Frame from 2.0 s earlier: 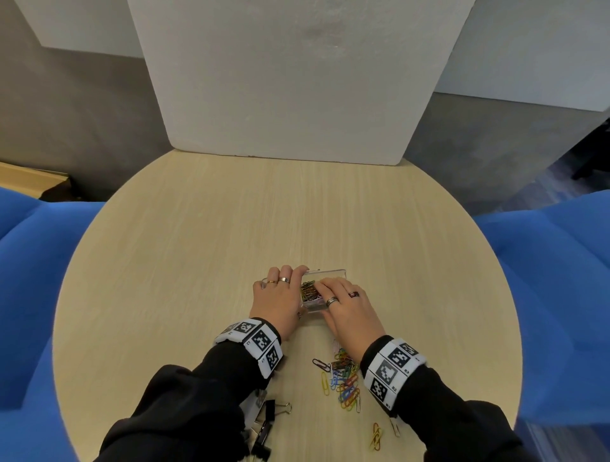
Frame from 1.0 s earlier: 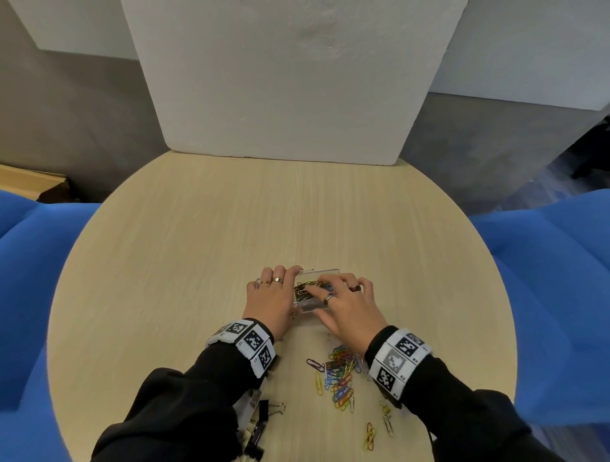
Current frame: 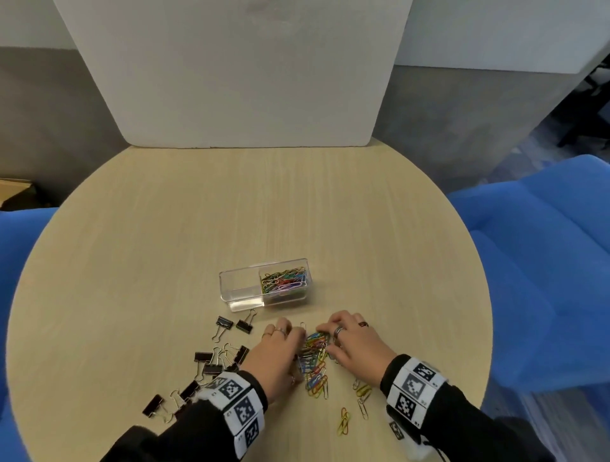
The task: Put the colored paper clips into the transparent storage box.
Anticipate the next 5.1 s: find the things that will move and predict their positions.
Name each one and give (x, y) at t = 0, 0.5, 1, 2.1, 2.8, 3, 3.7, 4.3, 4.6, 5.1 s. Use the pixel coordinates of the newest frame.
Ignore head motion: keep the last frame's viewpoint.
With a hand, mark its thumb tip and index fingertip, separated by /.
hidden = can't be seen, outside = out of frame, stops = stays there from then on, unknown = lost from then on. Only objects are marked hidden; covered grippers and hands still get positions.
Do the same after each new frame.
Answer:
transparent storage box: (265, 284) (265, 284) (265, 284) (267, 286) (273, 290) (274, 296) stops
bunch of colored paper clips: (314, 360) (322, 362) (330, 359) (328, 362) (324, 344) (328, 321) (284, 291) (284, 291) (284, 291) hidden
left hand: (302, 365)/(310, 326) (311, 410)/(307, 333) (342, 423)/(323, 338) (270, 304)/(277, 270) (253, 304)/(260, 257) (256, 309)/(264, 263) stops
right hand: (324, 343)/(315, 322) (354, 421)/(350, 338) (355, 400)/(362, 360) (309, 392)/(324, 323) (322, 347)/(315, 342) (322, 324)/(315, 320) (286, 291)/(283, 276) (296, 307)/(288, 287) (306, 296)/(308, 293) (288, 302)/(287, 291)

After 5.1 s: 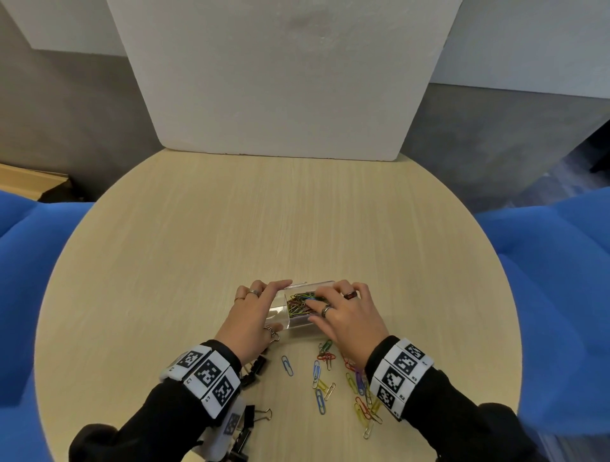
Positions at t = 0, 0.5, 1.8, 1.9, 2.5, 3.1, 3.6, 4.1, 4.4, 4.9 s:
bunch of colored paper clips: (361, 388) (340, 348) (355, 373) (355, 372) (349, 380) (342, 374) (346, 324) (311, 299) stops
left hand: (278, 319)/(289, 273) (278, 315)/(290, 270) (345, 386)/(353, 335) (345, 383)/(349, 328) (323, 330)/(341, 313) (302, 315)/(298, 266) (293, 315)/(298, 271) (292, 313)/(297, 270) (293, 313)/(297, 269) (304, 300)/(300, 271)
right hand: (310, 315)/(309, 304) (303, 400)/(290, 378) (350, 395)/(365, 328) (352, 392)/(370, 326) (332, 425)/(341, 354) (335, 382)/(336, 372) (336, 331)/(337, 328) (315, 300)/(314, 284) (321, 318)/(315, 299) (330, 318)/(328, 301)

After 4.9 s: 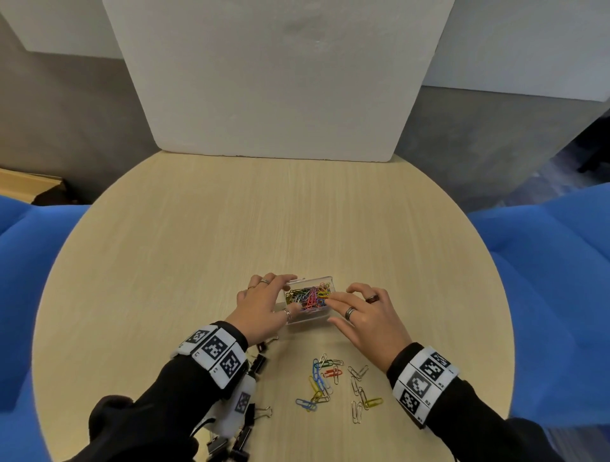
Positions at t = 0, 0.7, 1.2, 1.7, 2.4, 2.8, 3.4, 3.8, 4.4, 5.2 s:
bunch of colored paper clips: (321, 380) (321, 380) (325, 384) (343, 385) (336, 383) (338, 377) (320, 301) (301, 301) (309, 300) hidden
left hand: (302, 298)/(298, 270) (302, 292)/(304, 274) (320, 403)/(327, 354) (331, 384)/(343, 355) (328, 387)/(332, 357) (322, 328)/(331, 316) (293, 312)/(297, 270) (293, 312)/(297, 270) (326, 381)/(342, 349) (316, 384)/(332, 366)
right hand: (328, 316)/(325, 299) (336, 318)/(331, 315) (343, 387)/(335, 370) (345, 400)/(341, 367) (339, 397)/(328, 363) (332, 376)/(331, 365) (317, 307)/(316, 301) (308, 307)/(305, 296) (348, 370)/(340, 355) (334, 412)/(338, 416)

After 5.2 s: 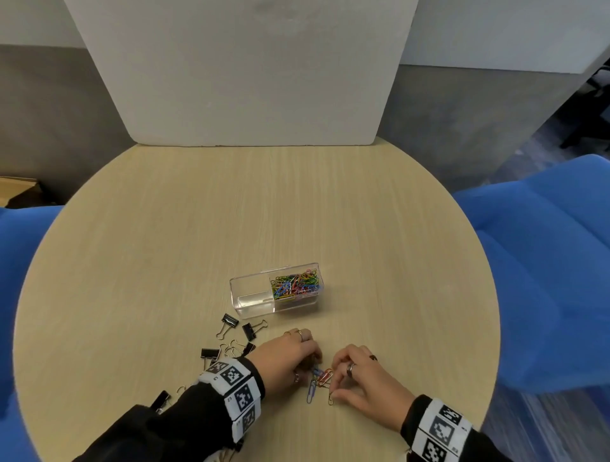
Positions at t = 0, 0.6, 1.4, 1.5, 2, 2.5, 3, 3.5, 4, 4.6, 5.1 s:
small bunch of colored paper clips: (321, 377) (313, 367) (301, 281) (301, 282) (294, 284) hidden hidden hidden hidden hidden hidden
yellow paper clips: hidden hidden (310, 362) (310, 362) (310, 362) (310, 362) (316, 365) (305, 329) (294, 289) hidden hidden
blue paper clip: hidden hidden (318, 350) (318, 350) (318, 350) (318, 350) (318, 350) (333, 332) (299, 284) hidden hidden
left hand: (307, 368)/(323, 349) (311, 361)/(318, 344) (304, 279)/(306, 274) (295, 270)/(298, 265) (282, 282)/(286, 271) (303, 359)/(305, 329) (305, 358)/(310, 350) (313, 352)/(313, 343) (302, 296)/(299, 290) (278, 307)/(269, 260) (265, 298)/(270, 257)
right hand: (326, 393)/(330, 397) (318, 369)/(320, 360) (331, 385)/(332, 364) (333, 384)/(333, 361) (314, 290)/(311, 281) (324, 365)/(332, 345) (327, 339)/(318, 336) (332, 326)/(335, 326) (302, 280)/(301, 278) (302, 303)/(293, 281) (305, 297)/(304, 271)

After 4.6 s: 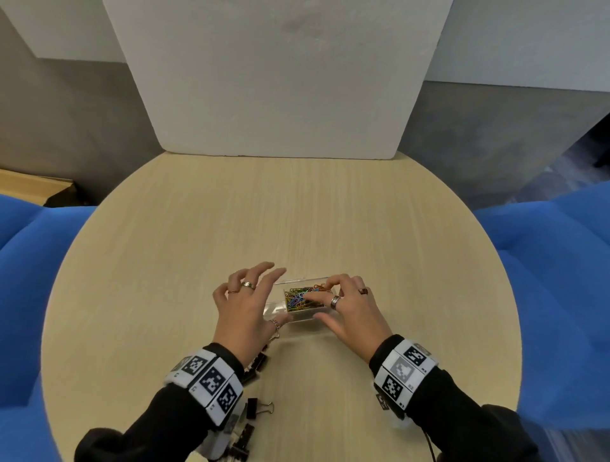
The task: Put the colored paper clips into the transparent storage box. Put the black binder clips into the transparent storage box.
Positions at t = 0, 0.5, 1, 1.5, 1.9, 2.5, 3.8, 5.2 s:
transparent storage box: (291, 301) (291, 299) (252, 276) stops
bunch of black binder clips: hidden hidden hidden hidden (204, 402) (233, 372) (232, 349) (237, 340)
black binder clip: hidden hidden (217, 442) (217, 442) (217, 442) (223, 443) (246, 390) (246, 390)
black binder clip: hidden hidden (217, 457) (217, 457) (217, 457) (219, 459) (248, 400) (248, 400)
black binder clip: hidden hidden hidden (282, 322) (308, 313) (308, 313) (308, 313) (291, 330)
black binder clip: hidden hidden (234, 330) (253, 348) (266, 340) stops
black binder clip: hidden hidden hidden hidden (232, 416) (259, 370) stops
black binder clip: hidden hidden hidden (242, 370) (280, 363) stops
black binder clip: hidden hidden hidden (268, 371) (302, 354) (302, 354) (302, 354) hidden
left hand: (291, 319)/(285, 272) (279, 309)/(286, 268) (239, 292)/(240, 253) (213, 295)/(197, 249) (200, 451)/(198, 384) (225, 452)/(209, 430) (230, 351)/(235, 329) (241, 319)/(266, 318)
right hand: (315, 316)/(308, 294) (318, 311)/(318, 285) (250, 373)/(241, 330) (275, 370)/(266, 325) (255, 432)/(234, 389) outside (285, 369)/(281, 360) (307, 321)/(306, 306)

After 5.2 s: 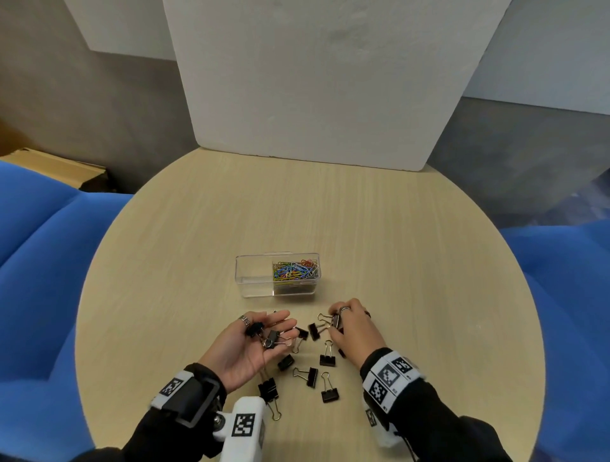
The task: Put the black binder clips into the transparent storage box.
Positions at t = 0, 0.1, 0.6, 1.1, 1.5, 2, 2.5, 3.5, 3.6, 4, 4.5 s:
bunch of black binder clips: (264, 335) (262, 335) (262, 324) (245, 280) (255, 277) stops
black binder clip: (285, 363) (285, 363) (285, 363) (285, 363) (285, 363) (285, 363) (280, 349) stops
black binder clip: (284, 338) (284, 338) (284, 338) (284, 338) (284, 338) (284, 338) (277, 337) (277, 323) stops
black binder clip: (267, 354) (267, 354) (267, 354) (267, 354) (267, 354) (272, 318) (268, 317) (260, 311) (261, 310) (252, 319) (260, 315)
black binder clip: (332, 360) (332, 360) (332, 360) (332, 360) (332, 360) (343, 354) (339, 354) (349, 340) (354, 331) (356, 326) (320, 336)
black binder clip: hidden hidden hidden hidden hidden (344, 339) (359, 356) (354, 352) (353, 352) (351, 350) (355, 356)
left hand: (269, 315)/(293, 317) (268, 314)/(291, 316) (264, 304)/(284, 306) (240, 264)/(259, 263) (235, 262)/(246, 262) (274, 347)/(280, 311) (278, 334)/(283, 320) (261, 314)/(250, 312) (265, 312)/(250, 312) (258, 319)/(265, 311) (267, 328)/(271, 297)
right hand: (329, 325)/(327, 309) (330, 327)/(331, 314) (279, 299)/(285, 269) (299, 277)/(301, 241) (299, 279)/(301, 241) (335, 366)/(334, 322) (339, 355)/(340, 347) (355, 352)/(356, 342) (354, 347)/(358, 338) (350, 342)/(351, 329) (339, 336)/(350, 341)

